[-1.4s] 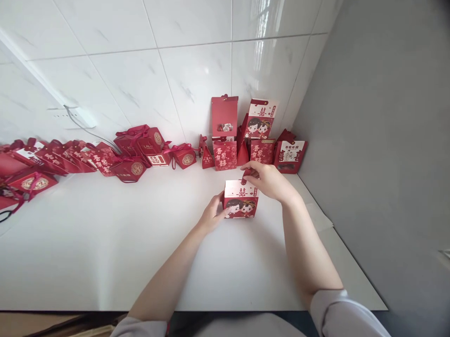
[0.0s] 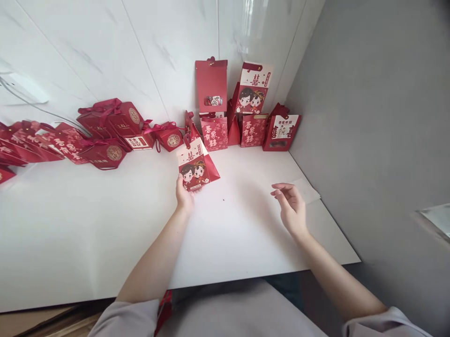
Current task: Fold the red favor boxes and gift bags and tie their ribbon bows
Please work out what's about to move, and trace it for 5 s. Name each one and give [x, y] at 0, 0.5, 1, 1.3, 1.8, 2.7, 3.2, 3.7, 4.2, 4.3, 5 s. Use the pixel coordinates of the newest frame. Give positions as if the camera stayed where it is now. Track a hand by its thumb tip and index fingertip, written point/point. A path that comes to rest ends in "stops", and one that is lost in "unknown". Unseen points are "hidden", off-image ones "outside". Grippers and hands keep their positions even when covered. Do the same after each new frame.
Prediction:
red and white cartoon couple favor box: [196, 165] [198, 166] [233, 161] [231, 148] [220, 144] [196, 149] [217, 173] [216, 175] [217, 182] [216, 188] [211, 188]
small red gift bag with gold lettering: hidden hidden [110, 198] [110, 198] [110, 198] [110, 198] [110, 198] [110, 198] [110, 198] [110, 198] [138, 190]
red gift bag with gold script and ribbon: hidden hidden [85, 229] [85, 229] [85, 229] [85, 229] [85, 229] [85, 229] [85, 229] [85, 229] [111, 223]
left hand: [181, 173]/[189, 171] [182, 173]/[191, 171] [207, 161]/[211, 157] [205, 136]/[206, 139] [192, 128]/[200, 136] [178, 158]/[187, 156] [209, 182]/[202, 170] [206, 181]/[210, 179] [186, 178]/[186, 177] [137, 176]/[134, 176] [143, 204]/[125, 187]
right hand: [278, 191]/[274, 188] [269, 189]/[267, 186] [256, 186]/[253, 173] [253, 189]/[250, 179] outside [221, 193]/[216, 190] [230, 181]/[231, 181] [225, 185]/[222, 180] [230, 185]/[227, 183] [232, 185]/[226, 185] [227, 187]/[220, 186]

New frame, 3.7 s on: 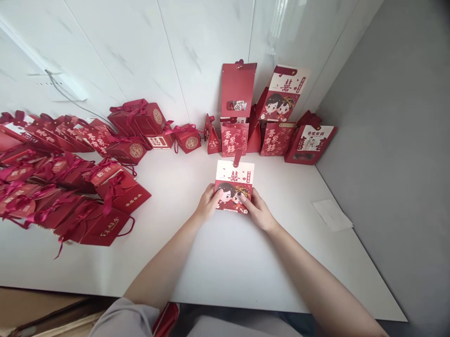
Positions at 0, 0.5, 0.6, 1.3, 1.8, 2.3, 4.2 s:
red and white cartoon couple favor box: [234, 186] [234, 194] [234, 200] [228, 200] stops
small red gift bag with gold lettering: [129, 196] [129, 196] [129, 196] [154, 191] [191, 150] [181, 140] [174, 141]
red gift bag with gold script and ribbon: [104, 224] [104, 224] [104, 224] [125, 222] [171, 160] [159, 150] [144, 146]
red box with white double-happiness label: [111, 176] [111, 176] [111, 176] [111, 176] [111, 176] [111, 176] [100, 193]
red hexagonal box with gold emblem: hidden hidden [68, 214] [68, 214] [68, 214] [68, 214] [48, 234]
left hand: [222, 189]/[225, 187] [202, 184]/[201, 183] [155, 179]/[152, 177] [157, 204]/[142, 185] [189, 160]/[188, 147] [173, 152]/[174, 141] [108, 176]/[82, 179]
right hand: [242, 196]/[239, 189] [247, 197]/[244, 194] [250, 198]/[242, 196] [243, 199]/[236, 196] [243, 199]/[241, 205] [242, 199]/[241, 205] [241, 203]/[234, 203]

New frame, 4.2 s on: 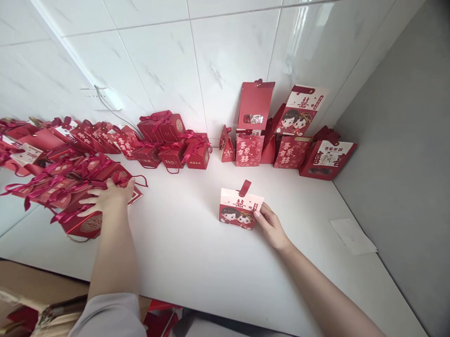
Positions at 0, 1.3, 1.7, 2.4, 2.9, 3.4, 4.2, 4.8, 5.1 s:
red and white cartoon couple favor box: [240, 209] [239, 208] [239, 208] [238, 208] [238, 208] [239, 208] [239, 202] [243, 197] [248, 195]
red box with white double-happiness label: [127, 190] [189, 172] [188, 174] [188, 174] [188, 168] stops
red hexagonal box with gold emblem: [84, 222] [154, 173] [159, 175] [159, 167] [162, 169] [160, 170] [164, 171] stops
left hand: [135, 176]/[113, 176] [195, 173]/[188, 156] [173, 170]/[165, 156] [171, 168]/[146, 162] [191, 167]/[162, 166] [191, 174]/[168, 166] [225, 198]/[231, 194] [224, 196]/[236, 191] [231, 199]/[242, 200]
right hand: [255, 211]/[248, 211] [254, 211]/[246, 206] [254, 211]/[246, 206] [254, 210]/[248, 215] [254, 210]/[250, 217] [254, 210]/[248, 213] [248, 221]/[248, 207] [257, 209]/[253, 203] [266, 204]/[258, 198]

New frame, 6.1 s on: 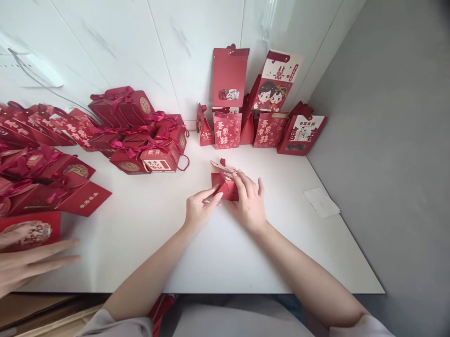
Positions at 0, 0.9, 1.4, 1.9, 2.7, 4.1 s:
small red gift bag with ribbon bow: hidden hidden hidden [115, 217] [115, 217] [160, 155]
left hand: [221, 194]/[217, 184] [197, 188]/[197, 169] [221, 195]/[221, 173] [220, 201]/[207, 173] [230, 209]/[222, 181] [160, 162]/[139, 133]
right hand: [230, 197]/[234, 174] [225, 201]/[238, 179] [221, 206]/[236, 181] [232, 194]/[235, 204] [242, 185]/[238, 180] [240, 183]/[234, 185]

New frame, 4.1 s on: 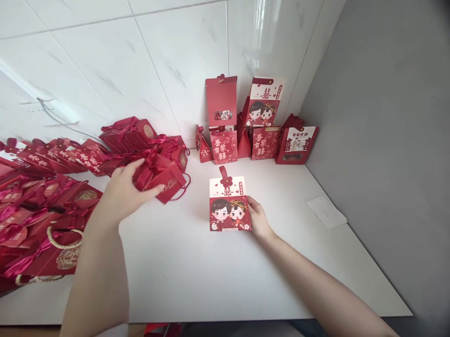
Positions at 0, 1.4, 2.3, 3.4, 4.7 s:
small red gift bag with ribbon bow: [162, 179] [160, 136] stops
small red gift bag with gold lettering: [99, 221] [99, 221] [132, 210] [163, 200] [163, 200]
red gold-emblem box with rope handle: [62, 253] [65, 254] [97, 242] [131, 199] [129, 204]
left hand: [163, 185]/[144, 160] [94, 225]/[47, 229] [134, 221]/[122, 208] [158, 201]/[144, 190] [163, 246]/[132, 238]

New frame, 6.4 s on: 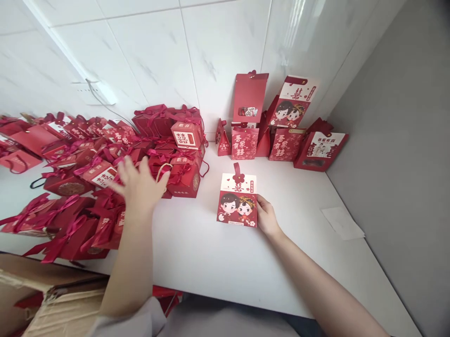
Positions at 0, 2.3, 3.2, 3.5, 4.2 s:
red and white cartoon couple favor box: [238, 200] [237, 200] [240, 195] [251, 191] [235, 187]
dark red favor box with satin bow: [74, 237] [93, 182] [179, 147] stops
left hand: [169, 173]/[146, 159] [119, 181]/[69, 179] [214, 169]/[204, 151] [256, 219]/[243, 183] [228, 192]/[226, 176]
right hand: [250, 198]/[245, 198] [250, 198]/[244, 198] [258, 193]/[251, 197] [268, 196]/[262, 196] [253, 206]/[252, 188]

